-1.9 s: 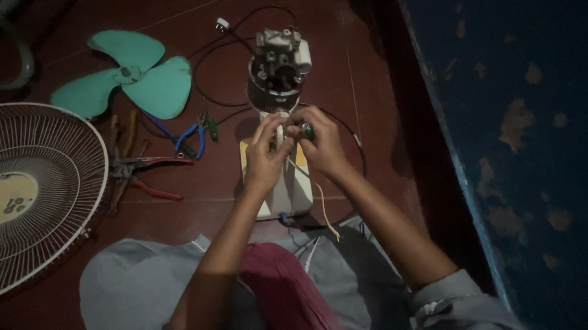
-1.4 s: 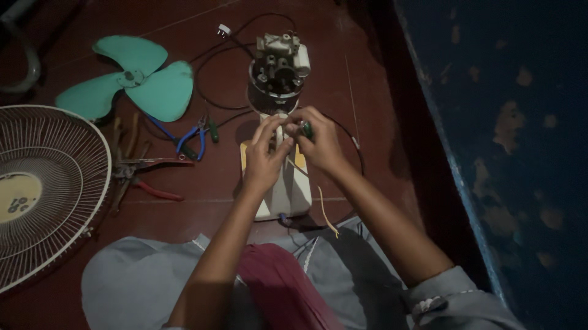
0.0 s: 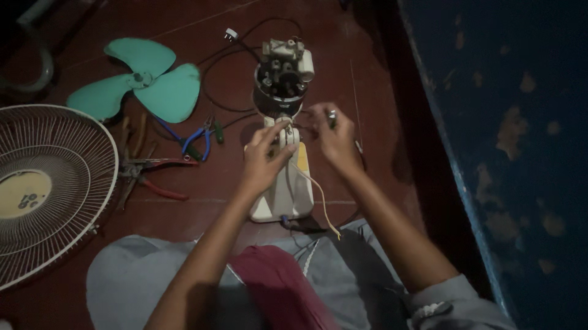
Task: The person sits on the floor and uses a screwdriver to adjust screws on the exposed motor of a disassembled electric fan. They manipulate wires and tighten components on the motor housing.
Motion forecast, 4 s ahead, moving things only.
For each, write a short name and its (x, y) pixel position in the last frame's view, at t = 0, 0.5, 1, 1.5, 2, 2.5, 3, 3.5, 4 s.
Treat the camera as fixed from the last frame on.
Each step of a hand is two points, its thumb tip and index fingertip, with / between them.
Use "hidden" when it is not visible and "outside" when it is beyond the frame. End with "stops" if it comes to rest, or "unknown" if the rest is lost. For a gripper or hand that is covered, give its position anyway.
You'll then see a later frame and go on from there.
green-handled screwdriver: (332, 118) (344, 102) (327, 100) (315, 102) (312, 99) (303, 103) (301, 104) (307, 103) (309, 102)
left hand: (296, 146)/(287, 121) (295, 138)/(293, 129) (293, 137)/(284, 117) (291, 137)/(282, 118) (289, 136)/(281, 119) (287, 136)/(281, 116) (293, 130)/(298, 118) (287, 137)/(287, 129) (288, 140)/(286, 129)
right hand: (316, 110)/(310, 112) (323, 106)/(340, 90) (308, 107)/(328, 86) (305, 110)/(314, 85) (302, 110)/(309, 84) (298, 118)/(301, 87) (302, 121)/(299, 97) (295, 119)/(298, 92) (299, 119)/(302, 89)

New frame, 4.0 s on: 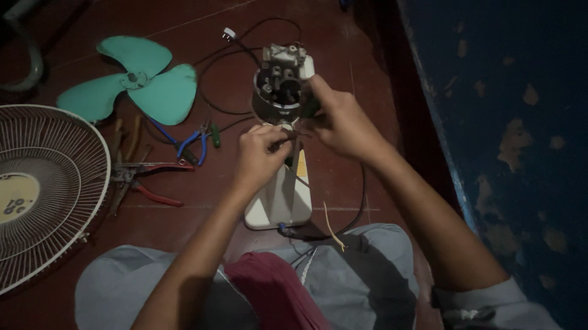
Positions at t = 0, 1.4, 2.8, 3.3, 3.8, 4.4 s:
green-handled screwdriver: (311, 107) (292, 113) (294, 112) (303, 104) (345, 101) (330, 104)
right hand: (299, 125)/(304, 93) (294, 123)/(289, 82) (295, 120)/(292, 77) (294, 112)/(302, 75) (327, 105)/(345, 84) (318, 114)/(328, 82)

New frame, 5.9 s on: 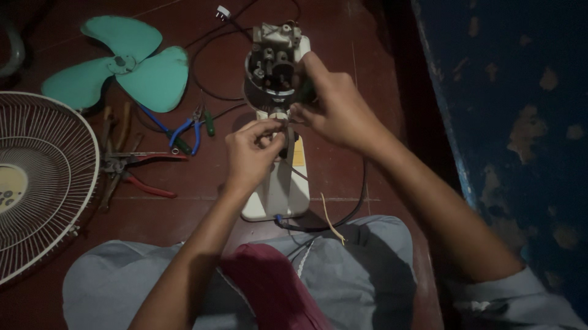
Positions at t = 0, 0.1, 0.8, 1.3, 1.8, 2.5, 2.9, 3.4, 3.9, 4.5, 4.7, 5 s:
green-handled screwdriver: (308, 93) (308, 93) (307, 93) (294, 98) (347, 58) (301, 118) (315, 122) (304, 138) (315, 130) (293, 143) stops
left hand: (282, 133)/(283, 123) (281, 134)/(283, 122) (282, 134)/(281, 122) (275, 133)/(278, 120) (283, 134)/(283, 124) (283, 124)/(282, 129) (275, 122)/(283, 122) (279, 135)/(283, 145) (278, 137)/(282, 137) stops
right hand: (290, 107)/(299, 74) (291, 107)/(301, 76) (288, 107)/(299, 76) (286, 105)/(286, 74) (331, 71)/(336, 59) (295, 133)/(284, 114) (301, 139)/(301, 129) (303, 146)/(305, 143) (305, 145)/(308, 140) (309, 140)/(293, 128) (310, 140)/(291, 128) (310, 146)/(306, 136)

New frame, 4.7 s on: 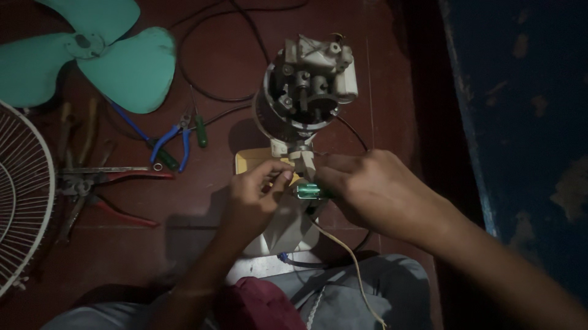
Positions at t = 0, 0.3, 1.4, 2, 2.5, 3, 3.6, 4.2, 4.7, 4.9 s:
green-handled screwdriver: (311, 191) (313, 188) (339, 178) (343, 178) (360, 147) (339, 143) (330, 151) (322, 160) (328, 147) (325, 130)
left hand: (289, 173)/(293, 170) (289, 174)/(292, 172) (288, 172)/(291, 171) (285, 172)/(290, 172) (287, 175)/(289, 166) (303, 186)/(302, 167) (312, 181)/(305, 153) (302, 167)/(311, 151) (325, 159)/(327, 138) (314, 157)/(325, 138)
right hand: (332, 191)/(309, 172) (331, 196)/(327, 184) (316, 201)/(346, 191) (319, 201)/(325, 193) (373, 146)/(365, 143) (353, 139)/(343, 128) (340, 151)/(332, 137) (334, 159)/(329, 128) (317, 146)/(356, 138) (320, 166)/(338, 127)

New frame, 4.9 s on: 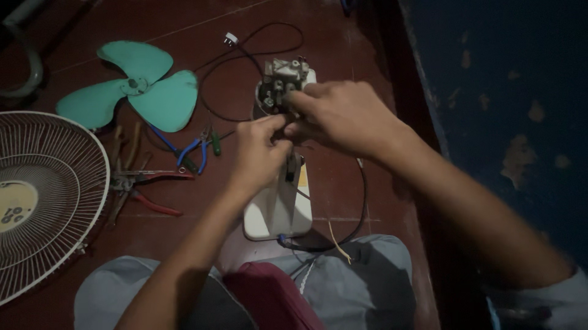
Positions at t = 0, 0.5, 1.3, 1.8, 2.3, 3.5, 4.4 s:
green-handled screwdriver: (290, 110) (299, 134) (291, 132) (286, 138) (291, 136) hidden (299, 134)
left hand: (291, 135)/(298, 121) (271, 162)/(271, 145) (273, 156)/(283, 140) (286, 162)/(289, 149) (278, 166)/(284, 145) (265, 155)/(268, 139) (284, 148)/(288, 141)
right hand: (289, 134)/(300, 108) (320, 134)/(299, 120) (318, 131)/(297, 124) (298, 139)/(288, 142) (310, 132)/(322, 129) (310, 135)/(318, 130) (319, 129)/(332, 126)

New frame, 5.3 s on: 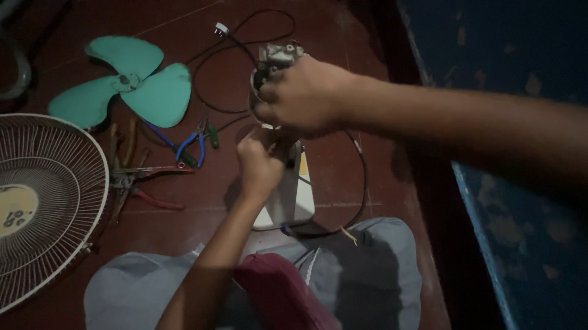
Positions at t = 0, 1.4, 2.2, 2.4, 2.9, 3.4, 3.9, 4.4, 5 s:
left hand: (286, 138)/(288, 131) (278, 146)/(288, 132) (276, 144)/(276, 139) (283, 138)/(283, 132) (276, 143)/(280, 133) (280, 142)/(287, 128) (282, 145)/(284, 132) (283, 148)/(284, 134) (276, 150)/(283, 136)
right hand: (289, 127)/(272, 107) (311, 123)/(323, 113) (284, 134)/(276, 121) (306, 121)/(323, 114) (311, 125)/(313, 120) (308, 128)/(313, 122) (301, 117)/(299, 108) (309, 125)/(313, 111) (303, 126)/(315, 113)

